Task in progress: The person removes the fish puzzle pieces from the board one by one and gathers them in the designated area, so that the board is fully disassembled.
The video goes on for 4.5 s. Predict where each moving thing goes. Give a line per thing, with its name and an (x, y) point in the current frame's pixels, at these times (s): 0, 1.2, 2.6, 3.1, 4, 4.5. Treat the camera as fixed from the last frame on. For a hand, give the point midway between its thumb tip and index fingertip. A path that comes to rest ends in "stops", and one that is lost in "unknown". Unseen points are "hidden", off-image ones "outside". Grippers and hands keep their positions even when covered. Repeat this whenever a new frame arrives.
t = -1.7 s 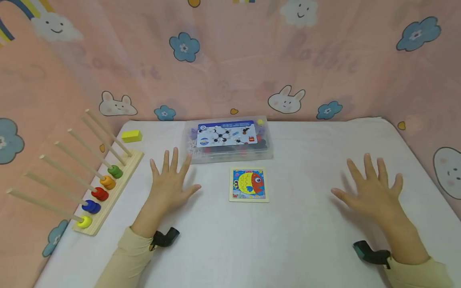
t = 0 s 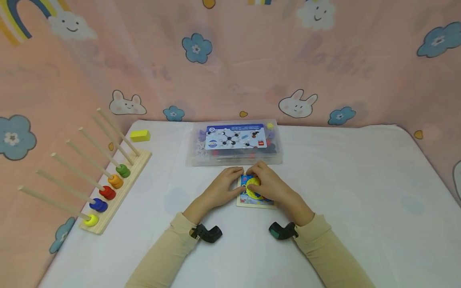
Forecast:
blue corner puzzle piece with yellow patch: (246, 180) (247, 179) (303, 172) stops
right hand: (253, 180) (253, 177) (311, 170) (314, 170) (314, 169) (297, 170)

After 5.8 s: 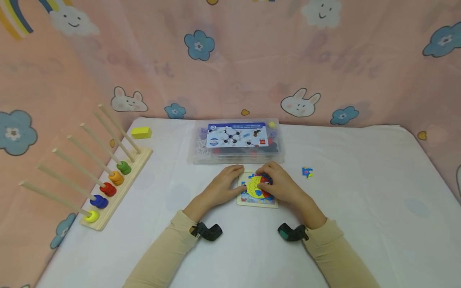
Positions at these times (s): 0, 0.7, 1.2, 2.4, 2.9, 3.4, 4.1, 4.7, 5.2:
yellow and red edge puzzle piece: (257, 178) (257, 178) (258, 178) (267, 174) (302, 172) (328, 172) stops
right hand: (263, 179) (262, 179) (264, 177) (275, 173) (311, 171) (336, 170) (338, 173) (339, 171) (338, 169)

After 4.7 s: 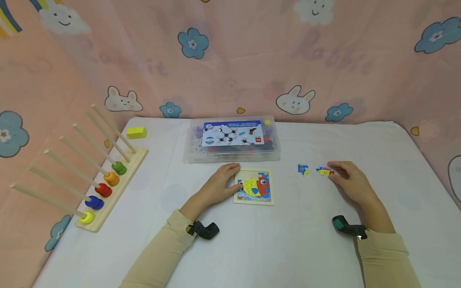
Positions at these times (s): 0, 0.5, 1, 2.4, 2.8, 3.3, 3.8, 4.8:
right hand: (334, 168) (332, 166) (318, 167) (269, 173) (268, 176) (268, 178) (268, 176) (270, 173)

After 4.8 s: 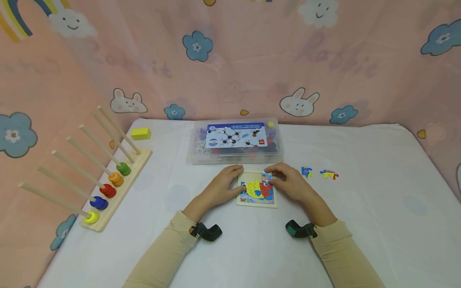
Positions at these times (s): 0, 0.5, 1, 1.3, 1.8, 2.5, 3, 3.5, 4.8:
blue and red fish-eye puzzle piece: (267, 178) (280, 176) (315, 174) (331, 173) (346, 176) stops
right hand: (273, 175) (287, 173) (321, 171) (338, 170) (354, 172) (355, 173) (347, 170) (307, 175) (250, 187)

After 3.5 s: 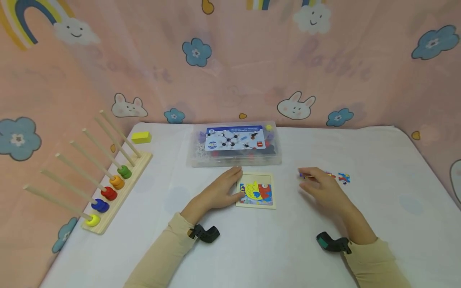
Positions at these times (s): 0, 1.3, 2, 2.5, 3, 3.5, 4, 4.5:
yellow fish-tail puzzle piece: (246, 189) (246, 189) (247, 188) (248, 187) (255, 186) (286, 185) (306, 187) (307, 188)
right hand: (304, 176) (249, 188) (250, 187) (251, 185) (259, 183) (289, 184) (308, 186) (309, 187)

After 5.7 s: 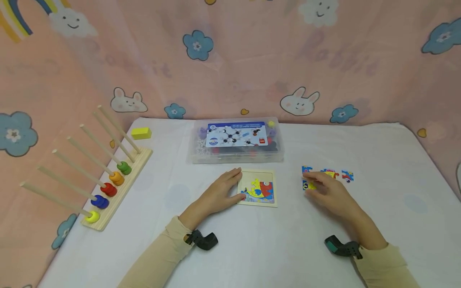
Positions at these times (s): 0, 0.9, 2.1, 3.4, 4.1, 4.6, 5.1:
yellow fish-body puzzle piece with blue fin: (257, 188) (257, 188) (257, 187) (258, 187) (258, 186) (265, 183) (298, 186)
right hand: (309, 182) (271, 184) (263, 185) (263, 184) (264, 183) (271, 179) (305, 182)

